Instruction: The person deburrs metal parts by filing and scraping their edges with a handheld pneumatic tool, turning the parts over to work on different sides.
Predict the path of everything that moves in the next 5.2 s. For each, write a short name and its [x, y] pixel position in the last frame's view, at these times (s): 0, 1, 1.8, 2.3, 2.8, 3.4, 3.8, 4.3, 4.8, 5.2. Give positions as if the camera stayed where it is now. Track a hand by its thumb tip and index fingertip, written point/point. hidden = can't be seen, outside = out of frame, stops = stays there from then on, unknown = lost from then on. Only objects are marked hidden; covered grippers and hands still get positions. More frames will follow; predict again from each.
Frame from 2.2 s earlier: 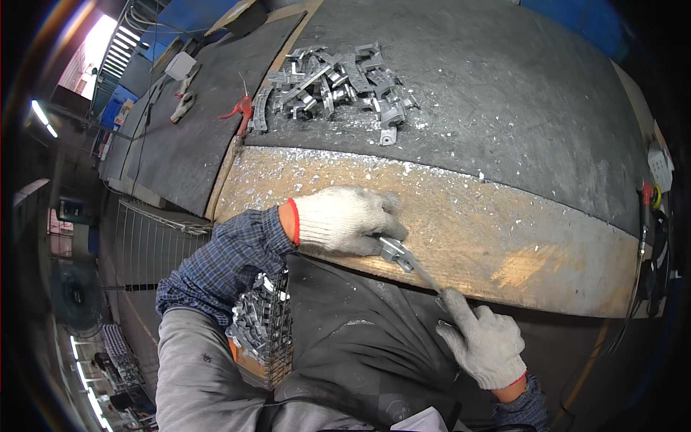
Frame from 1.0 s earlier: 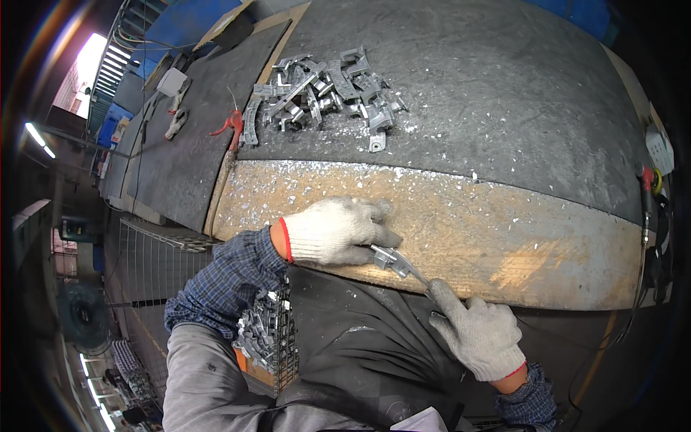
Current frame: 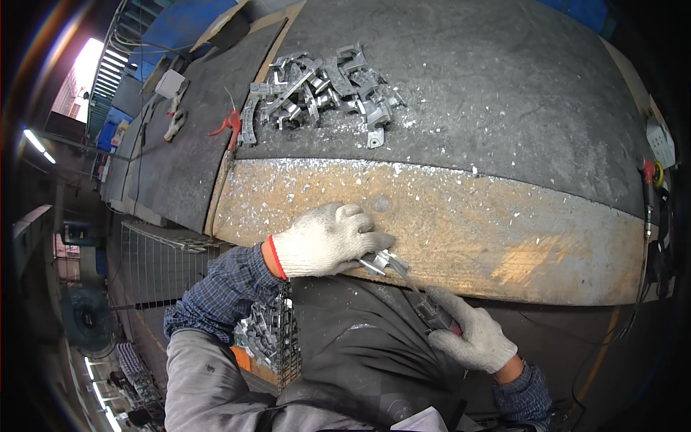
pneumatic filing tool: [430, 311] [407, 324] [432, 292] [427, 296] [414, 314] [419, 314] [390, 338] [424, 315] [433, 311] [430, 305]
cast metal bracket: [377, 258] [368, 274] [381, 252] [376, 260] [370, 276] [371, 275] [372, 264] [348, 217] [382, 251] [382, 253]
left hand: [360, 265]/[390, 241] [360, 267]/[382, 252] [376, 251]/[398, 208] [368, 257]/[393, 221] [365, 268]/[386, 247] [367, 268]/[388, 248] [366, 258]/[387, 233] [337, 232]/[356, 216] [369, 259]/[383, 237] [365, 264]/[385, 242]
right hand: [428, 337]/[434, 288] [416, 339]/[406, 309] [446, 310]/[431, 282] [437, 319]/[425, 285] [412, 337]/[412, 292] [420, 336]/[415, 297] [400, 358]/[387, 316] [413, 347]/[430, 296] [432, 342]/[437, 299] [428, 328]/[432, 292]

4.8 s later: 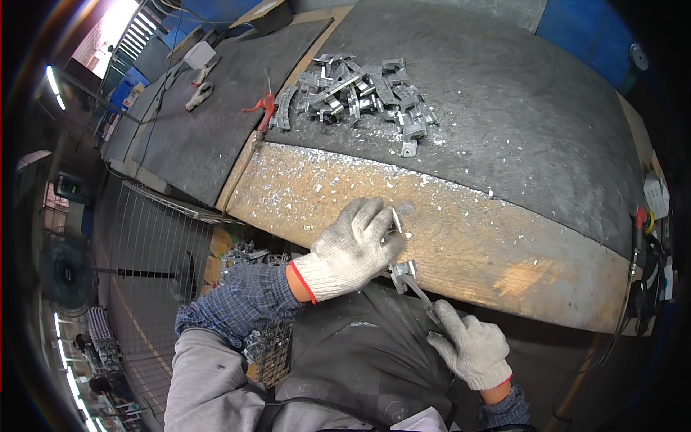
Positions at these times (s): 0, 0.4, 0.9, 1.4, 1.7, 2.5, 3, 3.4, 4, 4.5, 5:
pneumatic filing tool: [435, 314] [431, 310] [417, 321] [419, 329] [419, 329] [424, 320] [419, 323] [418, 325] [445, 327] [455, 290] [474, 276]
cast metal bracket: [398, 252] [396, 254] [392, 256] [389, 256] [389, 256] [393, 255] [394, 256] [395, 256] [403, 254] [411, 264] [411, 255]
left hand: [384, 257]/[402, 239] [377, 263]/[401, 244] [376, 262]/[397, 244] [378, 267]/[398, 245] [380, 266]/[398, 245] [376, 266]/[399, 244] [380, 265]/[398, 242] [381, 263]/[396, 243] [388, 260]/[397, 240] [403, 276]/[387, 248] [400, 262]/[391, 238]
right hand: [430, 344]/[440, 303] [426, 331]/[435, 297] [423, 335]/[416, 305] [419, 349]/[424, 314] [420, 349]/[423, 313] [422, 338]/[428, 298] [421, 341]/[427, 308] [420, 345]/[425, 309] [439, 344]/[451, 301] [459, 318]/[463, 278] [469, 304]/[481, 262]

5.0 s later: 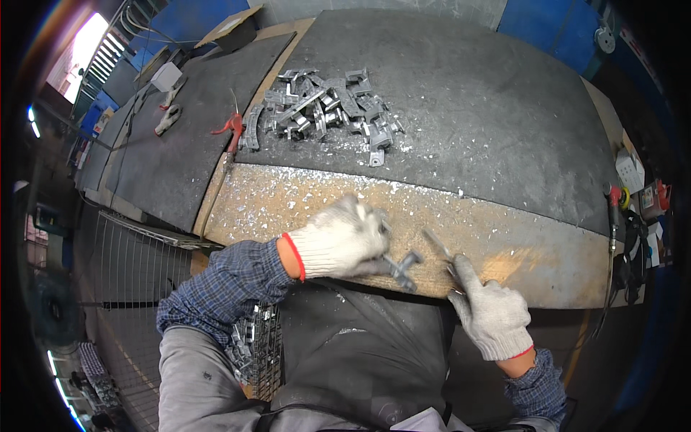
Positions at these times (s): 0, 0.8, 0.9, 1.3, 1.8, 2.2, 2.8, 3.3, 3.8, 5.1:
pneumatic filing tool: [455, 272] [445, 301] [448, 303] [441, 312] [429, 306] [418, 320] [405, 343] [413, 333] [416, 324] [419, 316]
cast metal bracket: [391, 259] [373, 241] [376, 246] [371, 291] [369, 290] [369, 289] [361, 288] [369, 298] [370, 298] [368, 267]
left hand: [381, 267]/[370, 245] [358, 233]/[368, 215] [357, 250]/[356, 239] [370, 292]/[386, 292] [364, 288]/[380, 299] [363, 284]/[383, 297] [374, 301]/[378, 302] [372, 294]/[362, 290] [367, 294]/[361, 291] [367, 262]/[367, 242]
right hand: [454, 300]/[460, 258] [432, 321]/[458, 285] [434, 323]/[459, 287] [431, 335]/[451, 291] [423, 330]/[429, 288] [414, 346]/[420, 304] [401, 370]/[406, 327] [412, 356]/[415, 314] [415, 346]/[420, 306] [416, 339]/[424, 291]

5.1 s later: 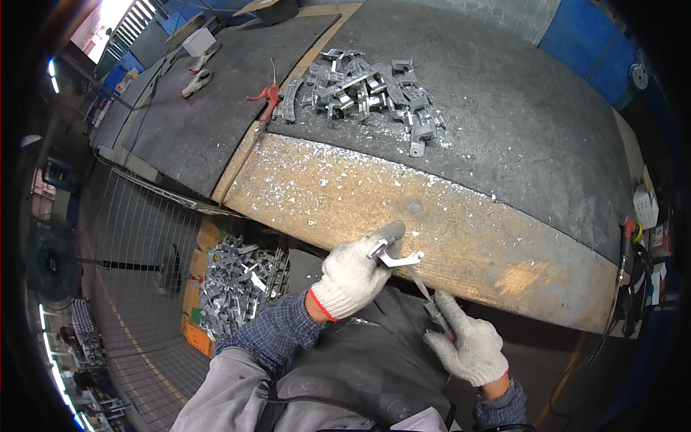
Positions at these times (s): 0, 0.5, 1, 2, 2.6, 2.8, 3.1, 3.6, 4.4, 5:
pneumatic filing tool: [436, 314] [429, 310] [457, 294] [455, 294] [440, 301] [427, 303] [423, 296] [442, 316] [418, 324] [368, 342]
cast metal bracket: [393, 258] [399, 262] [389, 260] [378, 226] [395, 219] [393, 228] [401, 236] [401, 231] [370, 258] [368, 253]
left hand: [393, 253]/[394, 233] [389, 265]/[393, 227] [388, 258]/[392, 237] [372, 197]/[402, 178] [396, 221]/[399, 187] [386, 232]/[386, 224] [391, 239]/[392, 227] [391, 237]/[391, 225] [372, 251]/[382, 226] [373, 255]/[374, 230]
right hand: [430, 337]/[445, 290] [420, 332]/[436, 286] [441, 319]/[458, 274] [441, 315]/[462, 275] [428, 322]/[449, 279] [418, 327]/[432, 279] [417, 323]/[426, 277] [427, 342]/[446, 293] [414, 346]/[423, 292] [382, 360]/[366, 319]

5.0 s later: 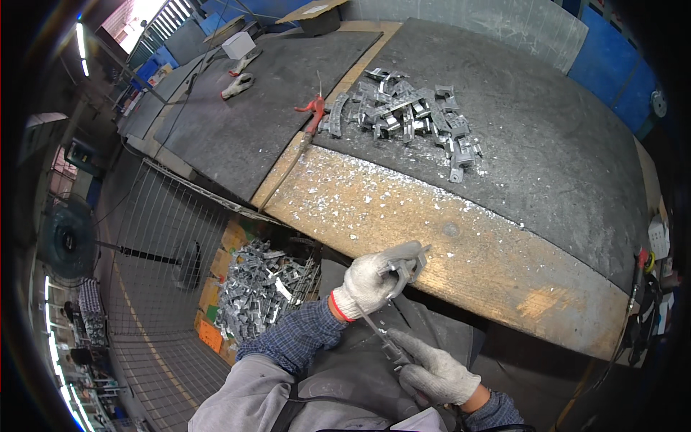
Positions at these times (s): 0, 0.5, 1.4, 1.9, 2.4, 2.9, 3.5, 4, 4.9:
pneumatic filing tool: [396, 354] [435, 338] [457, 332] [466, 328] [471, 320] [443, 351] [470, 304] [452, 328] [444, 330]
cast metal bracket: [404, 270] [426, 269] [450, 245] [412, 301] [410, 303] [413, 301] [408, 288] [407, 294] [414, 281]
left hand: [409, 272]/[410, 249] [421, 268]/[433, 246] [436, 249]/[441, 221] [414, 290]/[431, 303] [416, 302]/[426, 306] [412, 303]/[417, 301] [407, 273]/[423, 293] [401, 283]/[418, 286] [418, 281]/[420, 282]
right hand: [408, 371]/[396, 333] [424, 372]/[433, 321] [445, 359]/[467, 310] [453, 348]/[476, 311] [457, 339]/[477, 303] [439, 367]/[450, 331] [473, 323]/[466, 295] [447, 354]/[453, 308] [446, 363]/[441, 329]

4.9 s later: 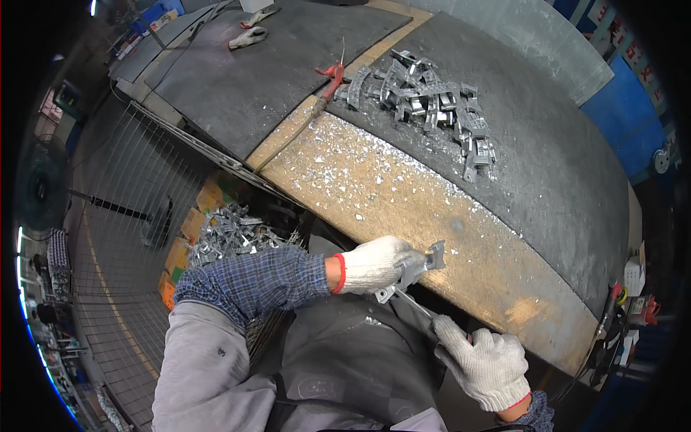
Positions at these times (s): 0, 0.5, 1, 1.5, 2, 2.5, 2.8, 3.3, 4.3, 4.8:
pneumatic filing tool: [443, 325] [442, 322] [392, 347] [443, 309] [446, 295] [462, 290] [464, 294] [466, 290] [453, 296] [462, 295]
cast metal bracket: [411, 271] [410, 270] [406, 267] [400, 286] [360, 306] [245, 266] [211, 250] hidden hidden hidden
cast metal bracket: [430, 91] [430, 91] [430, 91] [430, 91] [430, 91] [430, 91] [430, 91] [430, 91] [441, 106] [460, 138]
left hand: [417, 271]/[416, 273] [420, 257]/[420, 272] [408, 272]/[418, 269] [400, 275]/[414, 291] [373, 303]/[383, 314] [223, 232]/[233, 225] [207, 238]/[213, 231] [373, 173]/[377, 145] [427, 125]/[430, 94] [447, 159]/[438, 134]
right hand: [441, 357]/[442, 324] [436, 349]/[445, 303] [396, 369]/[395, 328] [427, 327]/[450, 295] [429, 313]/[454, 282] [442, 305]/[471, 270] [444, 310]/[474, 278] [449, 307]/[477, 273] [439, 320]/[461, 279] [446, 314]/[471, 276]

